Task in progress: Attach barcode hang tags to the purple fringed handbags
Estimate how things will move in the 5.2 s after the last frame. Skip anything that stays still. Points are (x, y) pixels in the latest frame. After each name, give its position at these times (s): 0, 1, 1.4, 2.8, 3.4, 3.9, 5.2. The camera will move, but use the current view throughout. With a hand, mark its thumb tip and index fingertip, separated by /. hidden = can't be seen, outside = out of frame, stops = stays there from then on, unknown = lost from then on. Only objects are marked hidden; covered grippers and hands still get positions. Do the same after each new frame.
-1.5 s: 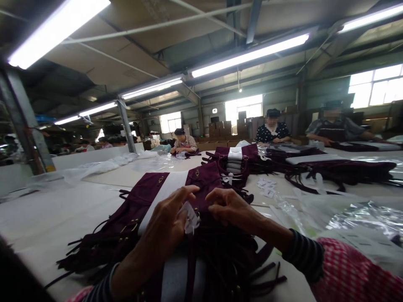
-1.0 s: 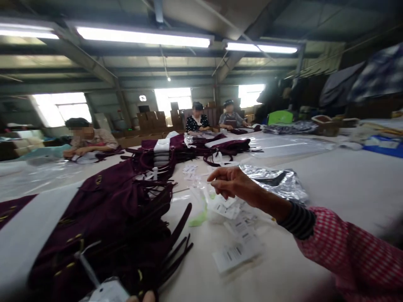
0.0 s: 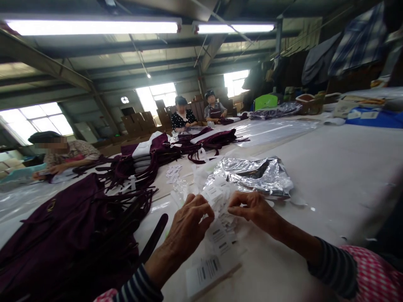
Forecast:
white barcode tag: (207, 272) (209, 262) (210, 258) (196, 272) (207, 292) hidden hidden
left hand: (211, 216)/(214, 220) (222, 255)/(235, 252) (211, 228)/(213, 236) (205, 289)/(201, 277) (226, 254)/(217, 270) (201, 239)/(206, 245) (135, 285)/(132, 295)
right hand: (228, 210)/(231, 213) (244, 220)/(243, 224) (248, 216)/(247, 218) (239, 231)/(242, 239) (250, 232)/(242, 221) (252, 231)/(251, 228) (174, 251)/(171, 244)

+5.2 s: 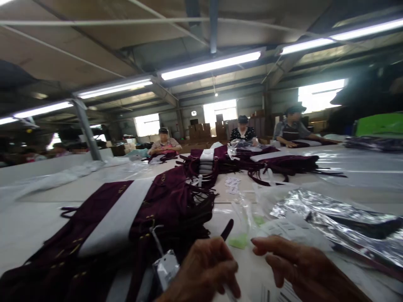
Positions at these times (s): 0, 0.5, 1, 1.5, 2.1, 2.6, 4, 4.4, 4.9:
purple fringed handbag: (120, 214) (120, 214) (120, 214) (113, 216) (112, 215) (108, 214) (102, 208) stops
white barcode tag: hidden hidden (199, 263) (186, 262) (191, 267) (192, 267) hidden (187, 213) (189, 236)
left hand: (244, 263)/(235, 271) (174, 298)/outside (148, 226)/(150, 234) (147, 228)/(151, 222) (147, 226)/(148, 230) (142, 222)/(142, 231) (153, 199)/(147, 208) (165, 198)/(160, 206) (168, 203)/(164, 209)
right hand: (272, 259)/(258, 251) (164, 218)/(170, 234) (175, 223)/(180, 228) (161, 226)/(165, 225) (158, 229)/(167, 229) (157, 226)/(159, 227) (167, 241)/(168, 235) (169, 188)/(175, 202) (190, 220)/(191, 218)

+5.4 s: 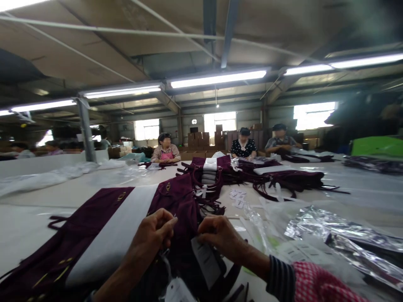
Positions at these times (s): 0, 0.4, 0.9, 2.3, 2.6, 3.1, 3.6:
white barcode tag: (207, 262) (200, 252) (184, 256) stops
left hand: (180, 217)/(173, 226) (185, 223)/(178, 232) (175, 221)/(173, 230) (175, 231)/(170, 240) (172, 228)/(169, 240) (170, 228)/(168, 241) (173, 231)/(169, 241)
right hand: (200, 239)/(199, 238) (203, 231)/(201, 233) (176, 224)/(177, 223) (169, 227)/(172, 230) stops

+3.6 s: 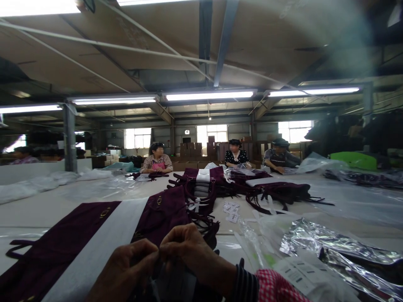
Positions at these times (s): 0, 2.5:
white barcode tag: (178, 284) (189, 299)
left hand: (166, 253)/(161, 266) outside
right hand: (161, 249)/(163, 251) (201, 292)/(192, 272)

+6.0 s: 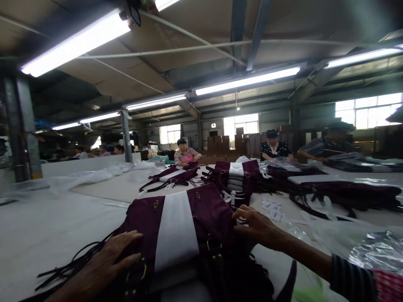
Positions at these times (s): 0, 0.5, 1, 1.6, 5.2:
left hand: (134, 254)/(140, 236) (149, 273)/(161, 245) (149, 268)/(160, 260) (181, 241)/(183, 235) unknown
right hand: (239, 229)/(232, 224) (240, 243)/(235, 240) (225, 241)/(227, 241) (215, 193)/(213, 194) (271, 185)/(274, 189)

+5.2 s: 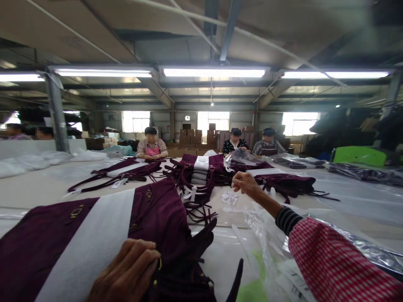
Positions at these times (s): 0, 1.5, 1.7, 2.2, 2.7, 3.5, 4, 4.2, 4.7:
purple fringed handbag: hidden (81, 262) (81, 262) (81, 262) (89, 247) (84, 249) (82, 252) (83, 252) (80, 251)
hang tag in shiny plastic sleeve: hidden outside outside outside (188, 299) outside outside outside outside
right hand: (230, 179)/(232, 183) outside outside (178, 279)/(182, 290) (175, 261)/(175, 271) (145, 270)/(148, 275) (144, 277)/(145, 271) (146, 280)/(144, 275) (161, 264)/(157, 260)

